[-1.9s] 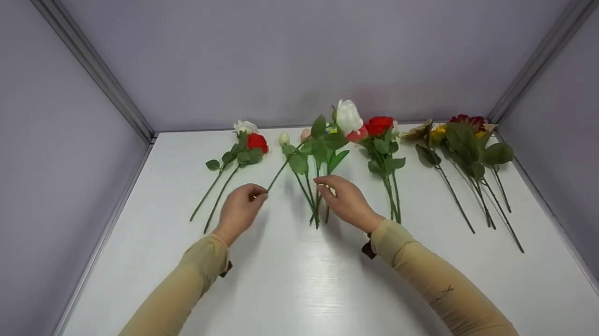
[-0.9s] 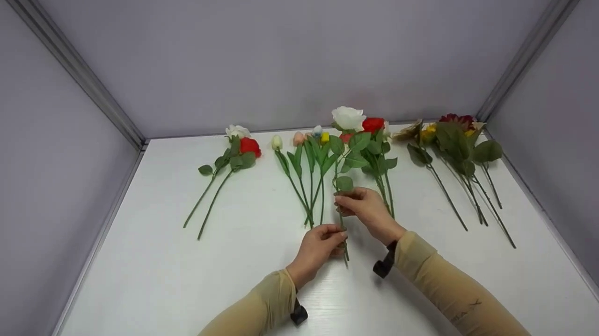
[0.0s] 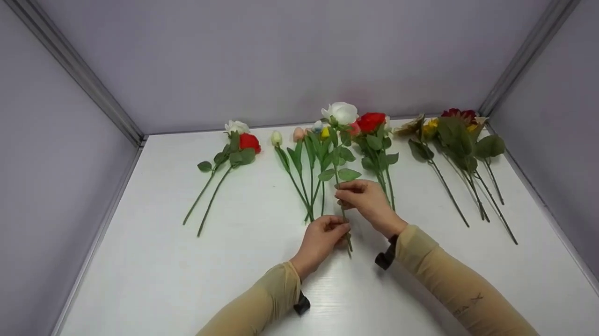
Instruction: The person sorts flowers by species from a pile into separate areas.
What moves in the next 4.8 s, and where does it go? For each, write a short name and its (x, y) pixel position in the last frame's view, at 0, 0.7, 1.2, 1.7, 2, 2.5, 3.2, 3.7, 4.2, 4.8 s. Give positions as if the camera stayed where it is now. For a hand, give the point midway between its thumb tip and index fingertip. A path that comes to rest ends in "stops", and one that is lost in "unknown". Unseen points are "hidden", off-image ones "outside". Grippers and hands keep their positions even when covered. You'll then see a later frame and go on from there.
white rose: (336, 158) (374, 152) (375, 153) (381, 154) (377, 154) (376, 153) stops
white rose: (220, 161) (220, 161) (220, 161) (220, 161) (220, 161) (220, 161) (220, 161) (220, 161) (218, 162) (204, 158)
left hand: (349, 222) (371, 238) (374, 244) (375, 245) (376, 247) (376, 246) (308, 199) (208, 192) (191, 202) (179, 203)
right hand: (338, 187) (385, 174) (386, 176) (391, 180) (389, 179) (389, 180) (374, 159) (298, 197) (250, 222) (274, 213)

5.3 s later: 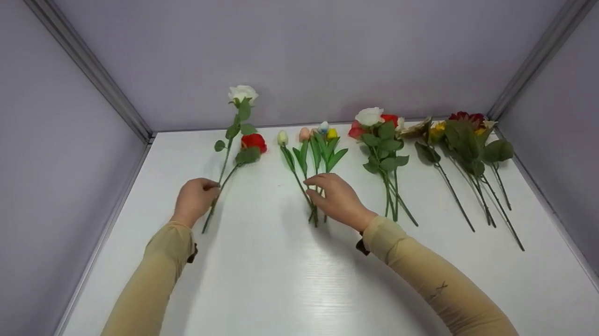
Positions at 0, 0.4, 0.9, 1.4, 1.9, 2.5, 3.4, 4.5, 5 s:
white rose: (233, 136) (319, 144) (369, 156) (373, 157) (390, 136) (388, 147) stops
red rose: (238, 165) (238, 165) (238, 165) (238, 165) (238, 165) (238, 165) (238, 165) (238, 165) (225, 167)
left hand: (223, 187) (313, 203) (357, 222) (365, 224) (369, 234) (368, 239) (363, 236) (211, 203) (204, 213)
right hand: (306, 187) (330, 171) (359, 186) (368, 182) (381, 161) (381, 167) (379, 167) (287, 209) (267, 215)

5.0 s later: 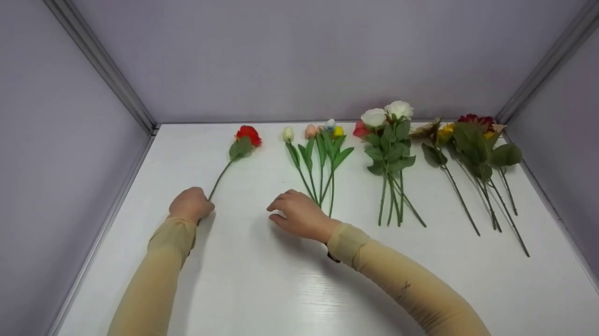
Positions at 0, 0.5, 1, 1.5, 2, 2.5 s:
red rose: (231, 161) (241, 152) (322, 141) (346, 152) (331, 158) hidden
left hand: (207, 208) (232, 198) (307, 198) (324, 188) (331, 167) unknown
right hand: (271, 211) (293, 201) (319, 170) (331, 183) (331, 203) unknown

